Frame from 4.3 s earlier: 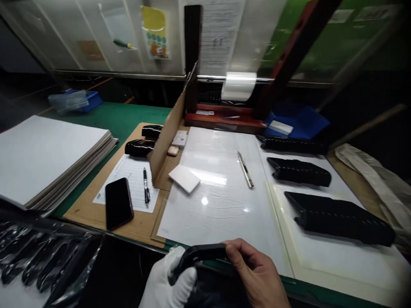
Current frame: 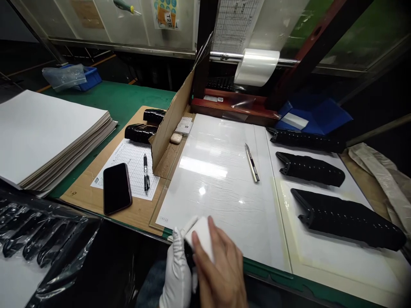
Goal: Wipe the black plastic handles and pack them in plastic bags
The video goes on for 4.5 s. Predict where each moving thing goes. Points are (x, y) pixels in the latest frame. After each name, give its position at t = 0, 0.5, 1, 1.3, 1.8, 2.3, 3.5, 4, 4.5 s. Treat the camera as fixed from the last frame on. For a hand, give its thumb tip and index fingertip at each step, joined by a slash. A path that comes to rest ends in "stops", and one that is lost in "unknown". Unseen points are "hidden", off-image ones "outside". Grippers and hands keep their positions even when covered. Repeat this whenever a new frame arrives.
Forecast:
white sponge block: (201, 237) (230, 226) (211, 248) (219, 243) (216, 234) (218, 230) (214, 233) (215, 224) (214, 217)
curved black plastic handle: (191, 261) (198, 238) (216, 275) (211, 256) (201, 259) (201, 254) (197, 254) (193, 249) (191, 249)
left hand: (182, 228)/(190, 224) (196, 228)/(201, 224) (204, 234)/(207, 227) (204, 229)/(209, 224) (199, 234)/(204, 241) (208, 258)/(202, 243) (214, 243)/(212, 236) (205, 243)/(209, 238) (203, 247)/(203, 229)
right hand: (215, 248)/(205, 224) (235, 243)/(232, 220) (235, 263)/(213, 240) (234, 256)/(218, 234) (232, 249)/(215, 231) (230, 248)/(215, 228) (213, 265)/(202, 245) (211, 253)/(196, 239) (208, 244)/(196, 225)

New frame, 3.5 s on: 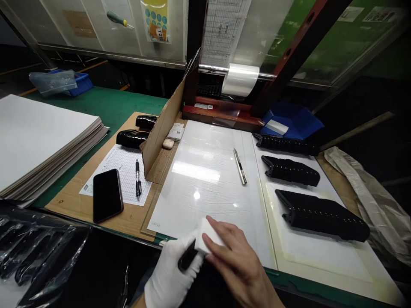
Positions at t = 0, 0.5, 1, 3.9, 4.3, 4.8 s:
white sponge block: (207, 236) (208, 227) (207, 220) (173, 166) stops
curved black plastic handle: (188, 256) (185, 251) (183, 252) (208, 215) (171, 201) (179, 199)
roll of clear plastic film: (241, 80) (241, 80) (241, 80) (241, 80) (241, 80) (245, 72)
silver utility knife: (240, 166) (240, 166) (240, 166) (240, 166) (248, 155) (249, 161)
left hand: (204, 244)/(203, 238) (196, 244)/(200, 240) (194, 248)/(194, 231) (222, 208)/(216, 202) (187, 196)/(179, 193) (188, 183)/(179, 196)
right hand: (203, 266)/(192, 245) (201, 254)/(186, 240) (199, 245)/(186, 227) (267, 247)/(264, 225) (231, 164)/(240, 156) (213, 160)/(214, 162)

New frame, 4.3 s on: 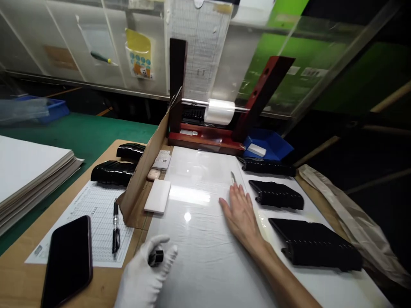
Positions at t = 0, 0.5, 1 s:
curved black plastic handle: (156, 257) (167, 260) (217, 235)
roll of clear plastic film: (220, 112) (222, 110) (247, 118)
left hand: (176, 248)/(166, 240) (177, 236)/(166, 252) (212, 231)/(208, 218)
right hand: (220, 195)/(228, 184) (202, 194)/(203, 195) outside

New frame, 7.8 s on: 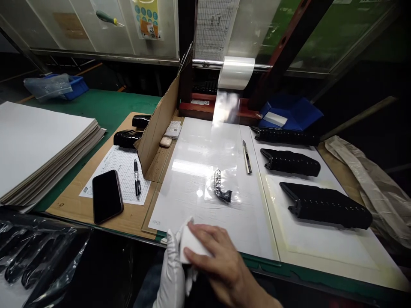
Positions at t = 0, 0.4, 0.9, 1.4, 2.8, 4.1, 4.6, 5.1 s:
white sponge block: (192, 245) (213, 223) (227, 225) (210, 256) (210, 238) (194, 249) (179, 248) (180, 229)
curved black plastic handle: hidden (190, 239) (196, 239) (205, 274) (194, 260) hidden hidden hidden
right hand: (209, 249)/(189, 241) (214, 243)/(202, 224) (228, 240)/(222, 217) (222, 259)/(204, 241) (221, 246)/(204, 230) (195, 269)/(184, 244) (191, 261)/(179, 239) (173, 273)/(169, 244)

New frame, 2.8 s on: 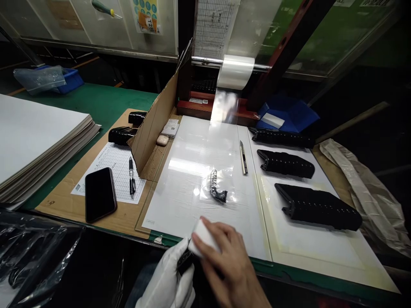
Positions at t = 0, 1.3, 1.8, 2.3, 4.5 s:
white sponge block: (203, 238) (186, 250) (170, 248) (173, 229) hidden
right hand: (214, 246)/(196, 230) (186, 270)/(175, 245) (183, 261)/(171, 240) (164, 273)/(160, 245) unknown

